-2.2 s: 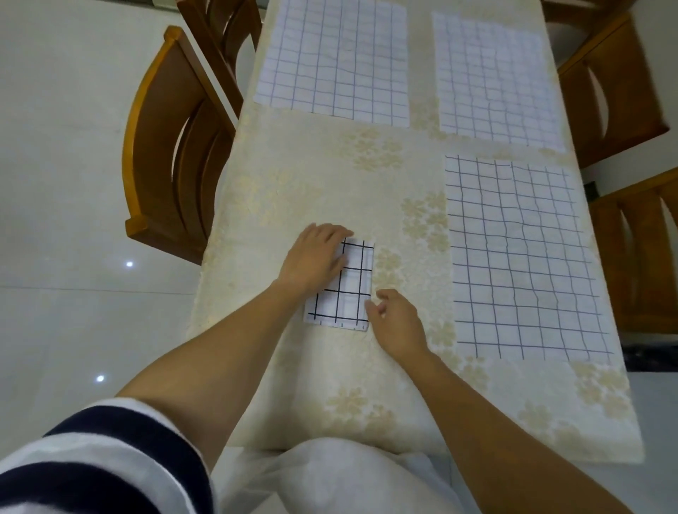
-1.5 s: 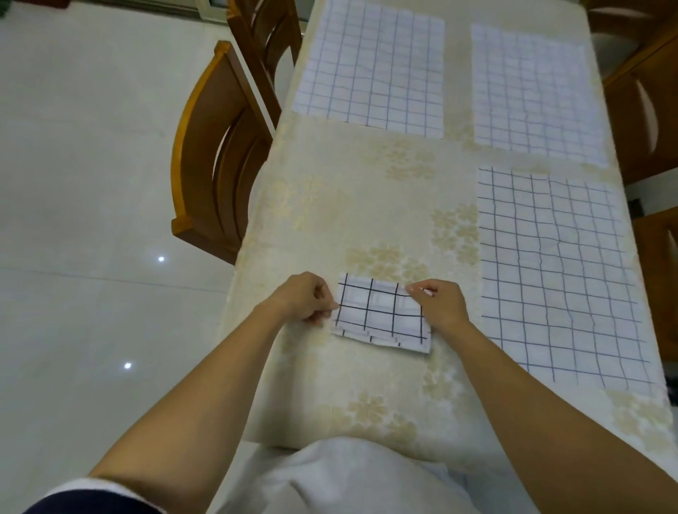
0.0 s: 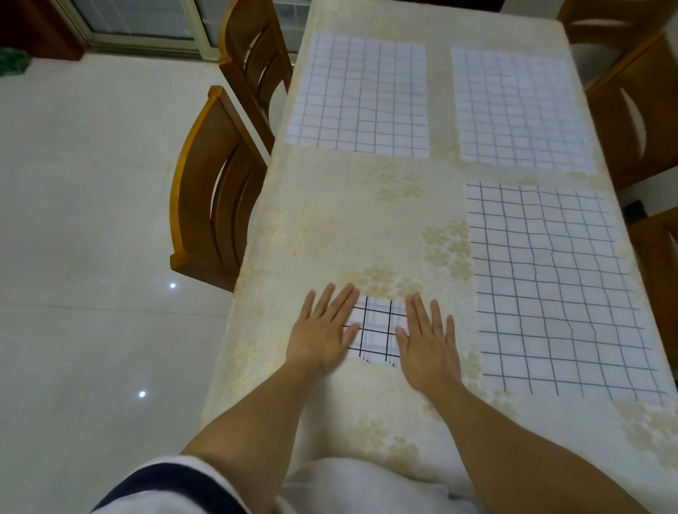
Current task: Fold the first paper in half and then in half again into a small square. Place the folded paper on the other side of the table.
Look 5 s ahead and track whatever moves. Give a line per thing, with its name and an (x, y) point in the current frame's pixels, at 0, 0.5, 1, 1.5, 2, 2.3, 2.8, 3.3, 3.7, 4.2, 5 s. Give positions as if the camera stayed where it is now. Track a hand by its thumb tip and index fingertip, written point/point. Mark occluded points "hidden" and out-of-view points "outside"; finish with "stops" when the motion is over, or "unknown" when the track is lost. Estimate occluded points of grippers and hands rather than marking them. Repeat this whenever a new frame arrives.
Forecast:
small folded white grid-patterned sheet: (377, 331) (376, 336) (369, 336) (376, 360) (379, 349) (367, 395) outside outside outside outside outside
left hand: (355, 321)/(352, 287) (371, 325)/(367, 292) (346, 310)/(338, 284) (346, 337)/(336, 314) (334, 319)/(341, 319) (320, 385)/(336, 377) outside outside outside outside outside
right hand: (402, 326)/(415, 297) (380, 327)/(391, 299) (400, 309)/(411, 300) (395, 339)/(408, 341) (421, 331)/(421, 333) (414, 382)/(412, 381) outside outside outside outside outside

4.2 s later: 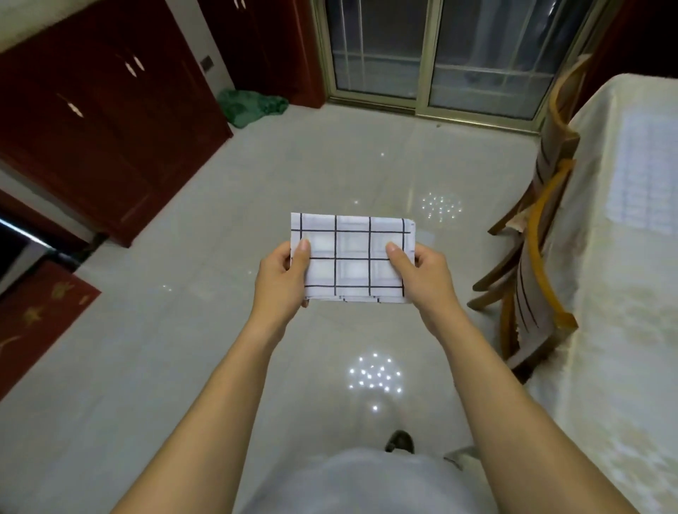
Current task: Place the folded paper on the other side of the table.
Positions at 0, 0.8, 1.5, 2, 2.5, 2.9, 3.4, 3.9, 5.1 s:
small folded white grid-patterned sheet: (353, 258) (430, 106) (511, 28) (539, 5) outside outside outside outside outside
left hand: (304, 242)/(314, 259) (407, 86)/(413, 90) (496, 10)/(496, 15) outside outside outside outside outside outside
right hand: (390, 245)/(384, 257) (450, 95)/(446, 100) (531, 18)/(528, 20) outside outside outside outside outside (664, 85)/(660, 74)

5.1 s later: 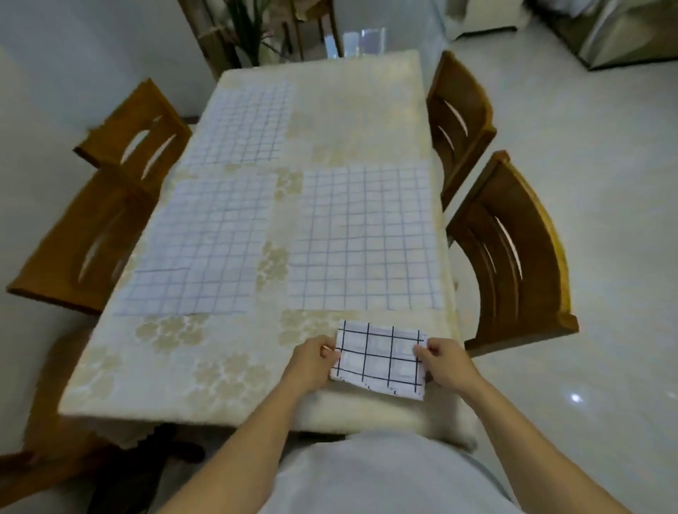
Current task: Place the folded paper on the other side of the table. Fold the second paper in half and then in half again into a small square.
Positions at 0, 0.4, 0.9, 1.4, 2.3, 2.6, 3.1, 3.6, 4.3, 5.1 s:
small folded white grid-patterned sheet: (379, 358) (396, 363) (394, 358) (400, 361) stops
left hand: (336, 351)/(336, 350) (354, 343)/(354, 343) (389, 347)/(402, 318) (375, 364)/(381, 317) (360, 418)/(361, 406) (449, 393)/(441, 377) outside outside (618, 59)/(600, 65) outside
right hand: (416, 348)/(429, 364) (437, 366)/(442, 379) (401, 350)/(407, 321) (406, 380)/(425, 333) (442, 396)/(446, 381) (553, 389)/(550, 385) outside outside (659, 49)/(648, 55) outside

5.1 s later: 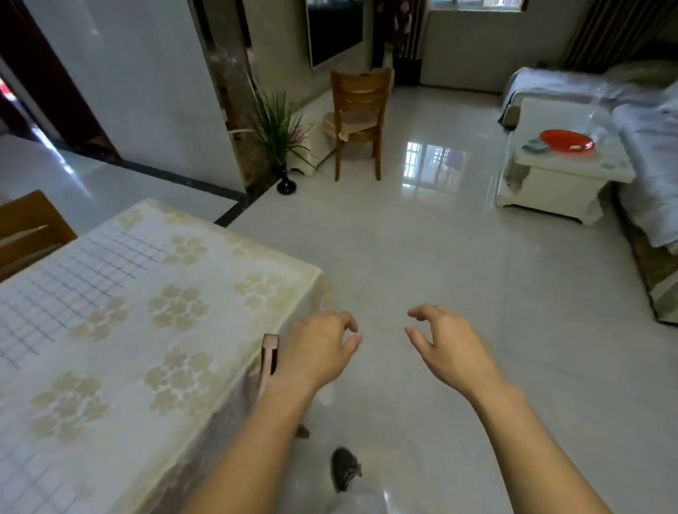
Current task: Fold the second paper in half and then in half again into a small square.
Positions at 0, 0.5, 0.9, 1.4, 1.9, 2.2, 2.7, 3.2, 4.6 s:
white grid-patterned sheet: (66, 288) (66, 288) (66, 288) (66, 288) (66, 288) (66, 288) (66, 288) (66, 288) (90, 279)
left hand: (361, 332)/(356, 328) (367, 229)/(361, 229) (335, 193)/(327, 195) (314, 160)/(309, 165) (249, 135)/(245, 140) (208, 160)/(205, 167) (159, 163)/(155, 173) (134, 195)/(130, 208) (136, 248)/(107, 272)
right hand: (409, 326)/(410, 313) (397, 224)/(400, 222) (356, 188)/(354, 187) (338, 153)/(334, 154) (271, 123)/(268, 125) (223, 142)/(219, 145) (157, 145)/(153, 151) (127, 175)/(123, 181) (131, 243)/(104, 250)

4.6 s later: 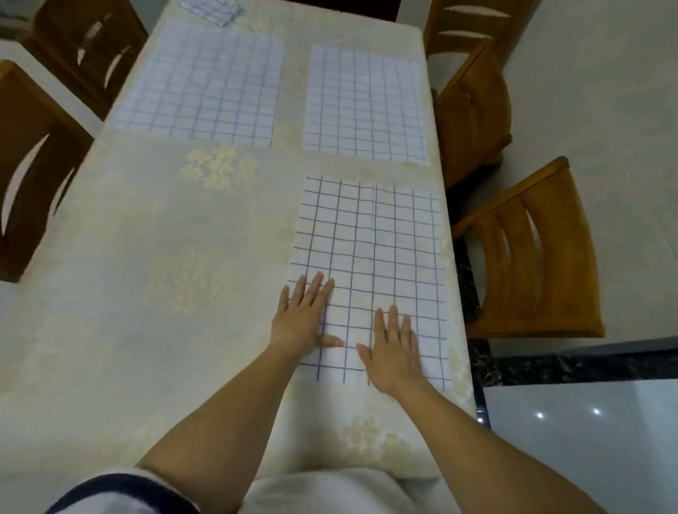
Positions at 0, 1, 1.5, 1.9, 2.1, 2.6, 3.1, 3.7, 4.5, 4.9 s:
white grid-patterned sheet: (369, 276) (339, 311) (327, 308) (328, 305) stops
left hand: (346, 339)/(326, 276) (303, 358)/(305, 291) (322, 325)/(309, 287) (311, 294)/(303, 265) (286, 289)/(276, 259) (317, 261)/(314, 235) (317, 262)/(310, 232) (310, 319)/(301, 286) (283, 250)/(273, 225) (329, 320)/(327, 291)
right hand: (360, 341)/(382, 308) (341, 330)/(354, 319) (319, 348)/(356, 299) (330, 303)/(348, 275) (359, 302)/(376, 274) (328, 268)/(339, 242) (334, 267)/(349, 239) (355, 317)/(366, 287) (357, 266)/(369, 241) (337, 333)/(346, 304)

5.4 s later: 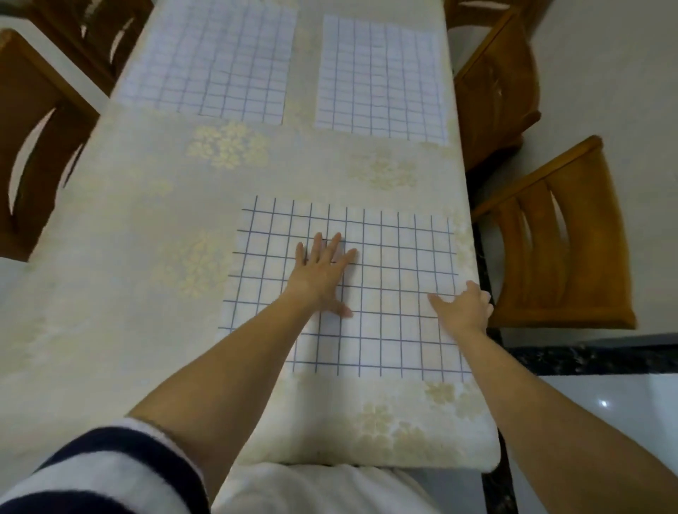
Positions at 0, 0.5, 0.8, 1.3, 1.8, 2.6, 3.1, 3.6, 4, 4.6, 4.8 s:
white grid-patterned sheet: (350, 284) (353, 284) (352, 284) (339, 282) (295, 285) (291, 288) (295, 285) (303, 277) stops
left hand: (351, 311)/(349, 244) (349, 326)/(350, 243) (349, 326)/(344, 239) (352, 319)/(342, 236) (241, 267)/(232, 234) (235, 262)/(227, 236) (235, 263)/(239, 238) (232, 264)/(238, 240) (239, 266)/(240, 239) (245, 271)/(245, 241) (246, 271)/(245, 241)
right hand: (430, 293)/(470, 283) (456, 277)/(463, 296) (457, 271)/(451, 286) (397, 231)/(391, 216) (269, 241)/(275, 228) (248, 292)/(268, 245) (312, 259)/(329, 236) (338, 234)/(350, 213) (333, 268)/(339, 241) (342, 321)/(354, 270) (342, 260)/(354, 233)

